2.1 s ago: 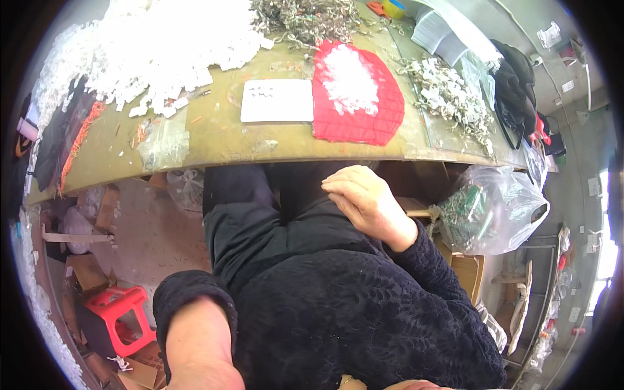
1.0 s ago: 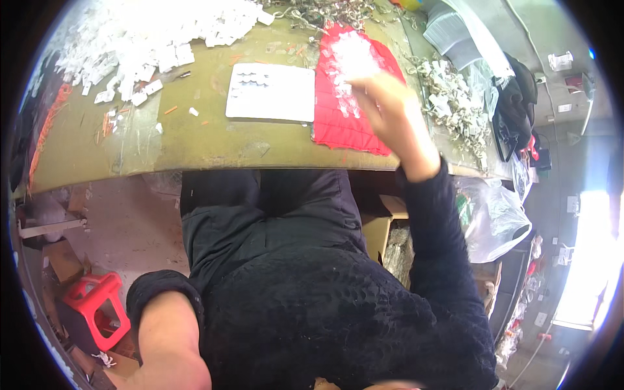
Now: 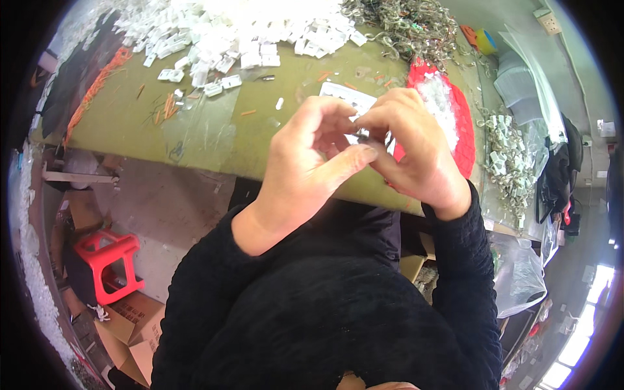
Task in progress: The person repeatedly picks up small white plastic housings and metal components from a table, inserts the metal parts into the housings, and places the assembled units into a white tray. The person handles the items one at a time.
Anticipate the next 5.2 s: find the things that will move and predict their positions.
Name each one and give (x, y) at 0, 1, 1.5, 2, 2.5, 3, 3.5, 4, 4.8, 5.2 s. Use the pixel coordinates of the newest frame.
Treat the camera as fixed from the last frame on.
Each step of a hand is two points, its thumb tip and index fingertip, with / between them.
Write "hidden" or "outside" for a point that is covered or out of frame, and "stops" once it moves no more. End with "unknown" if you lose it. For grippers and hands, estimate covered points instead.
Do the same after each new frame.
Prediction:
white plastic housing: hidden hidden hidden hidden (351, 154) (359, 177) (353, 174) (334, 165) (299, 151) (294, 123)
coiled wire with small circuit board: (363, 137) (372, 183) (354, 173) (369, 189) (386, 202) (393, 216) (371, 213) (352, 209) (322, 202) (312, 175)
left hand: (366, 144)/(355, 116) (358, 179)/(362, 173) (343, 165)/(350, 176) (218, 84)/(219, 71) (346, 160)/(351, 144) (359, 183)/(362, 166) (364, 196)/(360, 166) (340, 174)/(349, 159) (297, 161)/(316, 148) (289, 130)/(308, 117)
right hand: (371, 143)/(366, 123) (378, 191)/(379, 182) (373, 186)/(365, 174) (365, 179)/(366, 170) (380, 166)/(369, 154) (385, 184)/(374, 177) (370, 203)/(363, 185) (362, 192)/(367, 189) (389, 128)/(390, 118) (354, 115)/(358, 109)

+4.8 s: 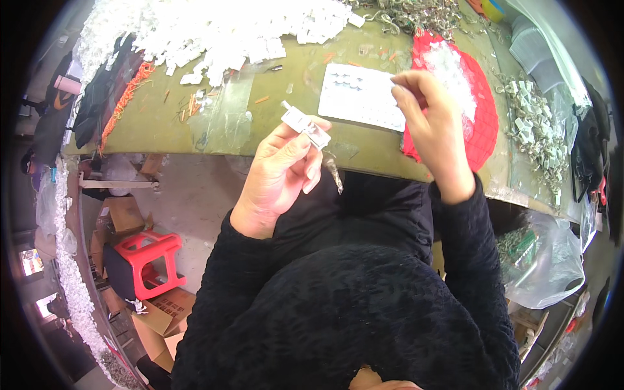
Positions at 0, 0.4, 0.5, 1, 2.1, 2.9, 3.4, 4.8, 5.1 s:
white plastic housing: (305, 126) (302, 103) (304, 98) (312, 94) (322, 103) (302, 91) (308, 94) (358, 159) (374, 147)
coiled wire with small circuit board: (332, 173) (325, 150) (325, 141) (325, 136) hidden (318, 134) hidden (362, 191) (377, 177)
left hand: (303, 134)/(323, 122) (297, 109)/(317, 97) (296, 104)/(319, 92) (306, 102)/(325, 93) (310, 106)/(325, 101) (295, 99)/(311, 88) (301, 102)/(316, 98) (348, 139)/(357, 142) (369, 145)/(375, 141)
right hand: (392, 95)/(392, 86) (363, 91)/(366, 85) (364, 90)/(365, 82) (359, 99)/(362, 88) (323, 110)/(330, 106) (340, 97)/(343, 94) (318, 104)/(320, 94) (375, 179)/(371, 153) (387, 174)/(391, 144)

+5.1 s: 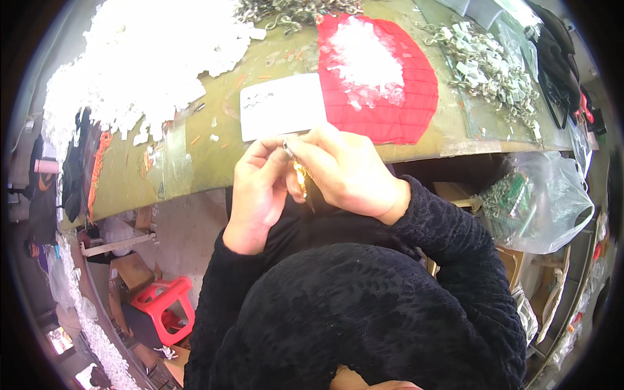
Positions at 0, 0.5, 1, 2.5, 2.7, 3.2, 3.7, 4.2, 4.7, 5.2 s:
white plastic housing: (289, 151) (293, 150) (297, 151) (298, 164) (298, 162) (310, 152) hidden hidden hidden hidden
coiled wire with small circuit board: (300, 177) (311, 184) (315, 182) (305, 198) (305, 195) (309, 192) hidden hidden hidden hidden
white plastic housing: hidden hidden hidden hidden hidden hidden (240, 51) (260, 76) (247, 65) (218, 65)
left hand: (284, 150)/(292, 145) (293, 156)/(297, 140) (289, 149)/(306, 132) (281, 161)/(302, 155) (283, 159)/(304, 153) (314, 148)/(317, 148) (230, 60)/(234, 48) (251, 67)/(262, 71) (248, 69)/(254, 60) (221, 61)/(231, 62)
right hand: (310, 172)/(298, 143) (314, 175)/(304, 142) (334, 155)/(326, 133) (323, 157)/(321, 155) (323, 157)/(320, 154) (333, 171)/(317, 143) (484, 60)/(492, 27) (283, 78)/(259, 54) (275, 55)/(276, 50) (283, 15)/(280, 10)

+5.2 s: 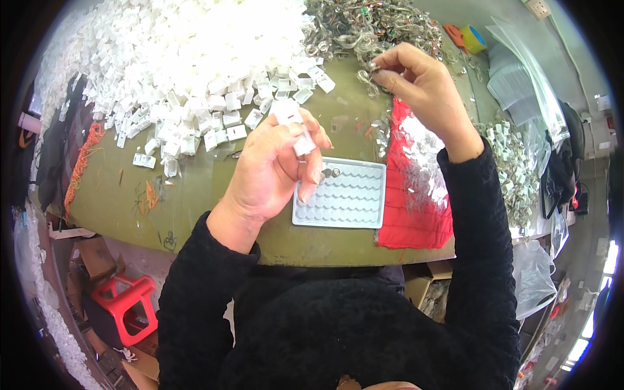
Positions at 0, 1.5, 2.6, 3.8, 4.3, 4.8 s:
white plastic housing: (293, 126) (356, 252) (332, 249) (296, 237) (273, 208) (277, 204)
coiled wire with small circuit board: (370, 78) (383, 266) (353, 286) (329, 278) (302, 247) (302, 242)
left hand: (302, 125)/(311, 128) (379, 262)/(376, 252) (345, 264)/(344, 236) (296, 251)/(316, 224) (271, 222)/(293, 197) (274, 219)/(297, 193)
right hand: (379, 81)/(377, 71) (391, 266)/(391, 268) (352, 273)/(347, 259) (360, 252)/(357, 239) (337, 168)/(341, 157) (331, 166)/(333, 158)

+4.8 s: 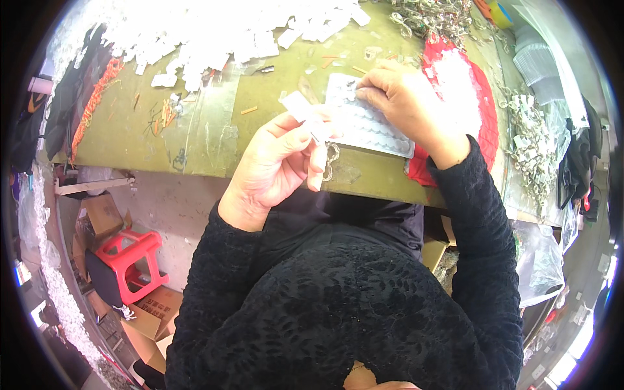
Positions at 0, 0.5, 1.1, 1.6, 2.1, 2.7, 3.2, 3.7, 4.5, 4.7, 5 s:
white plastic housing: (306, 116) (320, 118) (321, 122) (323, 125) (302, 117) (318, 119) (327, 147) (357, 198) (371, 190) (375, 189) (380, 185)
coiled wire with small circuit board: (330, 161) (329, 157) (330, 157) (331, 158) (317, 153) (330, 151) hidden hidden (375, 218) (379, 221) (395, 212)
left hand: (302, 128)/(327, 110) (307, 125)/(325, 113) (311, 127)/(324, 125) (312, 133)/(324, 129) (290, 125)/(313, 118) (307, 128)/(325, 116) (321, 145)/(331, 137) (352, 203)/(359, 191) (370, 198)/(376, 173) (374, 195)/(381, 173) (371, 182)/(387, 172)
right hand: (363, 92)/(365, 85) (352, 124)/(354, 104) (338, 137)/(340, 125) (335, 137)/(339, 129) (356, 84)/(356, 78) (349, 114)/(351, 102) (343, 150)/(344, 137) (369, 192)/(364, 182) (386, 214)/(388, 189) (384, 217)/(391, 189) (419, 201)/(422, 188)

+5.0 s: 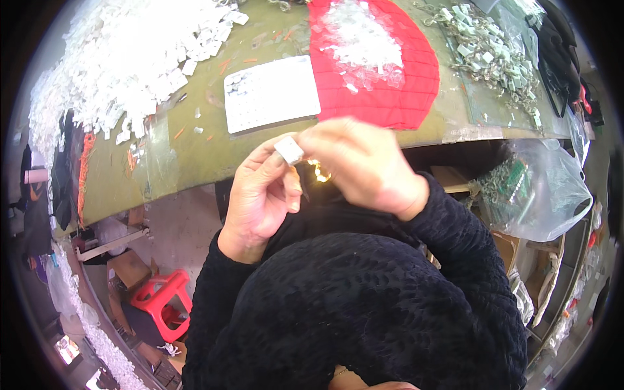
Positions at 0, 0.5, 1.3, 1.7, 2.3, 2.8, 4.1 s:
white plastic housing: (289, 150) (286, 154) (318, 158) (320, 171) (314, 158) hidden hidden
coiled wire with small circuit board: (318, 171) (305, 185) (325, 187) hidden hidden hidden hidden
coiled wire with small circuit board: hidden hidden hidden hidden hidden (281, 6) (326, 18)
left hand: (273, 150)/(295, 135) (268, 154)/(295, 141) (301, 150)/(322, 149) (307, 159)/(324, 161) (306, 149)/(316, 148) (284, 15)/(277, 6) (300, 25)/(300, 21)
right hand: (333, 149)/(318, 134) (402, 87)/(403, 82) (346, 151)/(336, 140) (334, 164)/(324, 155) (337, 170)/(335, 156) (495, 32)/(509, 15) (327, 23)/(317, 19)

